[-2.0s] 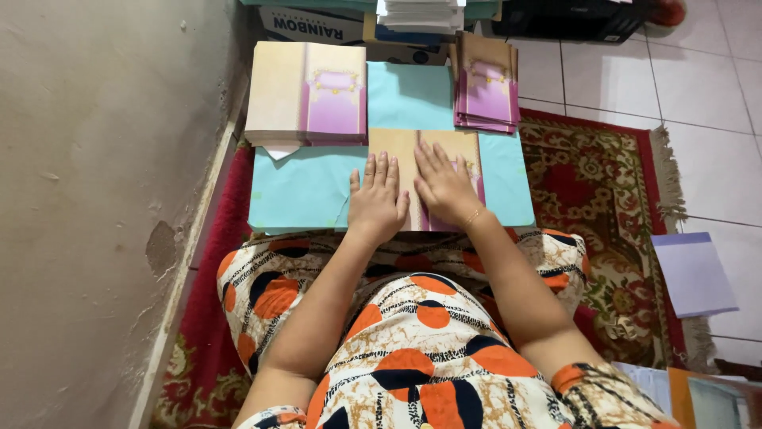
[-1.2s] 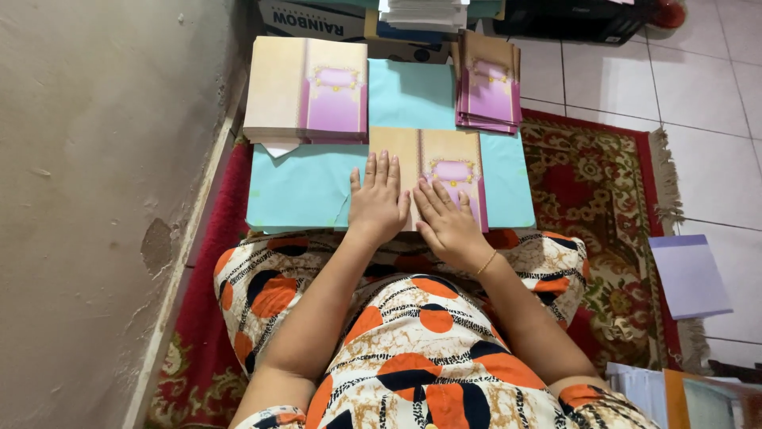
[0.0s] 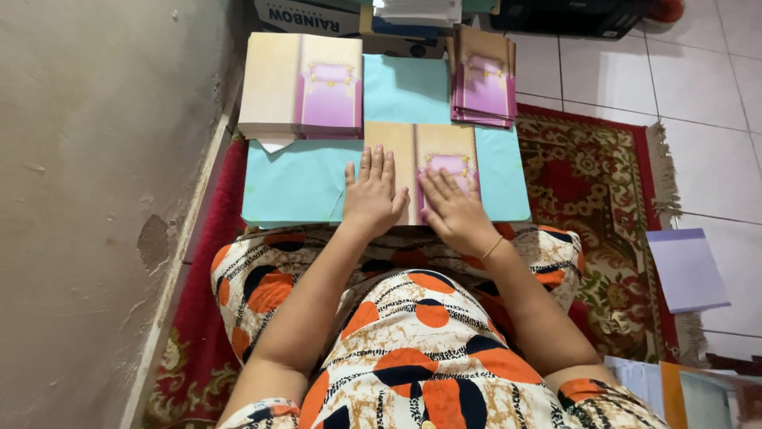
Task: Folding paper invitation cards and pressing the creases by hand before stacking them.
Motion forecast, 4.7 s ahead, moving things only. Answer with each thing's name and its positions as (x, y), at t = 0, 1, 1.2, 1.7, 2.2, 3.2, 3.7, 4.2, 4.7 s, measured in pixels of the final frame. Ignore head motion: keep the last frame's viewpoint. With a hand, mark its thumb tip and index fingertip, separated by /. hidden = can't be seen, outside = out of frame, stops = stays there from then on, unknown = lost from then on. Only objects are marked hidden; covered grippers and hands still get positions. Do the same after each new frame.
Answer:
left hand: (406, 190)/(391, 154) (431, 207)/(437, 169) (425, 165)/(417, 131) (425, 162)/(418, 130) (434, 181)/(430, 148) (447, 231)/(443, 189) (441, 217)/(435, 175) (435, 190)/(423, 152) (436, 176)/(421, 139)
right hand: (421, 211)/(418, 178) (444, 187)/(450, 157) stops

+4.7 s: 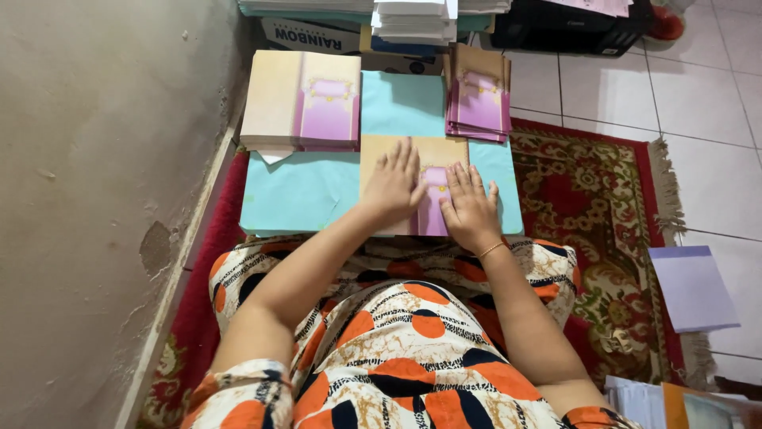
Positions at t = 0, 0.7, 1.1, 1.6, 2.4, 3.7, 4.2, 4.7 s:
left hand: (429, 186)/(416, 151) (431, 256)/(418, 194) (413, 240)/(406, 195) (402, 202)/(378, 160) (414, 186)/(403, 154) (408, 170)/(396, 137) (412, 176)/(402, 143) (415, 195)/(408, 161)
right hand: (440, 200)/(446, 171) (439, 199)/(446, 169) (430, 208)/(432, 182) (423, 196)/(426, 169) (417, 192)/(414, 167) stops

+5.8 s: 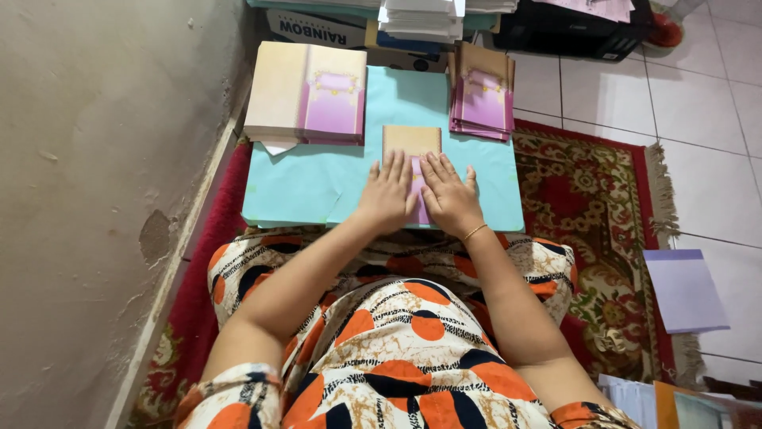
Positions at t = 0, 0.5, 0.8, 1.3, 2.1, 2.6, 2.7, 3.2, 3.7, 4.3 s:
right hand: (422, 189)/(419, 162) (420, 193)/(422, 166) (414, 159)/(422, 133) (416, 164)/(421, 137) (417, 195)/(420, 166) (419, 176)/(423, 149) (417, 198)/(422, 171) (420, 187)/(423, 158) (416, 169)/(423, 143) (418, 174)/(424, 146)

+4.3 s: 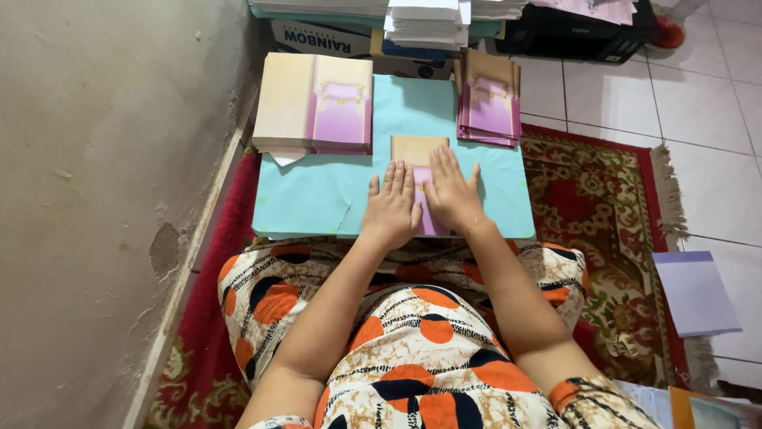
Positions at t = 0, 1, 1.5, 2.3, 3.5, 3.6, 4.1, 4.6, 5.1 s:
tan and pink invitation card: (421, 185) (421, 185) (421, 185) (430, 201) (494, 99) stops
tan and pink invitation card: (313, 97) (313, 97) (313, 97) (313, 97) (313, 97) (314, 101) (426, 191) (432, 194) (432, 194)
left hand: (420, 205)/(411, 170) (421, 205)/(412, 170) (422, 204)/(411, 170) (415, 201)/(412, 181) (321, 147)/(332, 128) (318, 144)/(329, 136) (440, 232)/(444, 231) (409, 206)/(401, 175) (410, 206)/(401, 175)
right hand: (425, 180)/(431, 152) (425, 171)/(431, 143) (424, 177)/(431, 150) (426, 252)/(454, 197) (494, 132)/(514, 98) (494, 128)/(521, 99) (443, 193)/(439, 179) (414, 184)/(415, 157) (419, 207)/(419, 177)

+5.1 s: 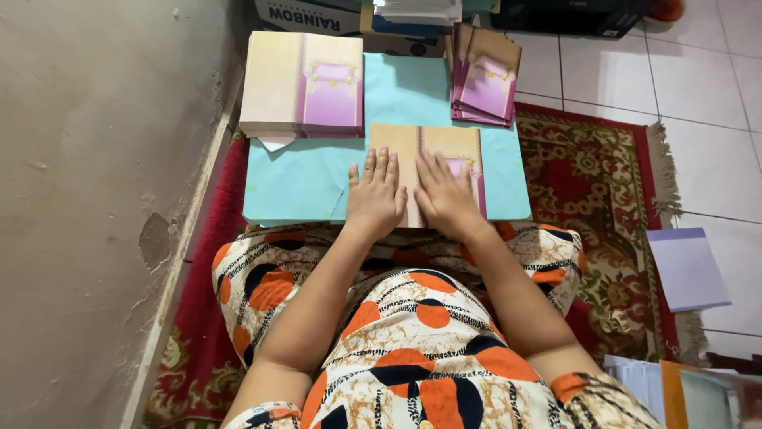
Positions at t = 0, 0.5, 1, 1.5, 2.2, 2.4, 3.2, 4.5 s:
right hand: (414, 189)/(413, 158) (416, 208)/(411, 178) (416, 216)/(412, 185) (414, 210)/(410, 179) (415, 209)/(412, 178) (412, 163)/(414, 134) (411, 209)/(409, 176) (440, 193)/(446, 163)

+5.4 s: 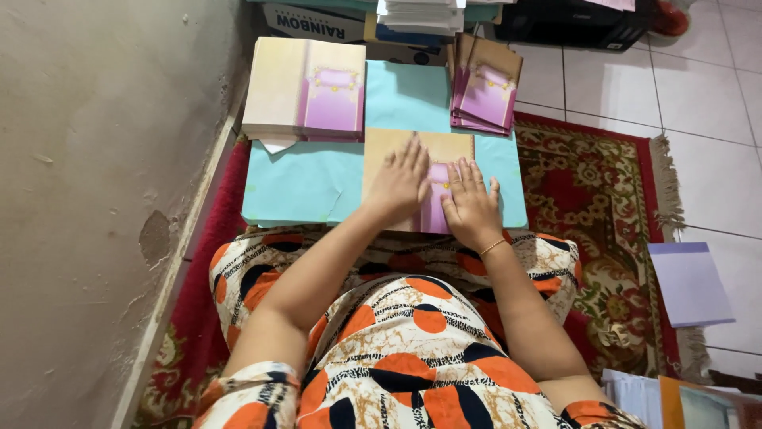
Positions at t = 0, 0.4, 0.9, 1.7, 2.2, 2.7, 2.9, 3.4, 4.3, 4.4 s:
left hand: (431, 183)/(427, 152) (439, 217)/(438, 181) (439, 225)/(438, 187) (429, 171)/(419, 138) (430, 180)/(423, 146) (432, 186)/(426, 153) (431, 191)/(424, 156) (427, 171)/(418, 141) (433, 187)/(428, 153) (428, 171)/(418, 138)

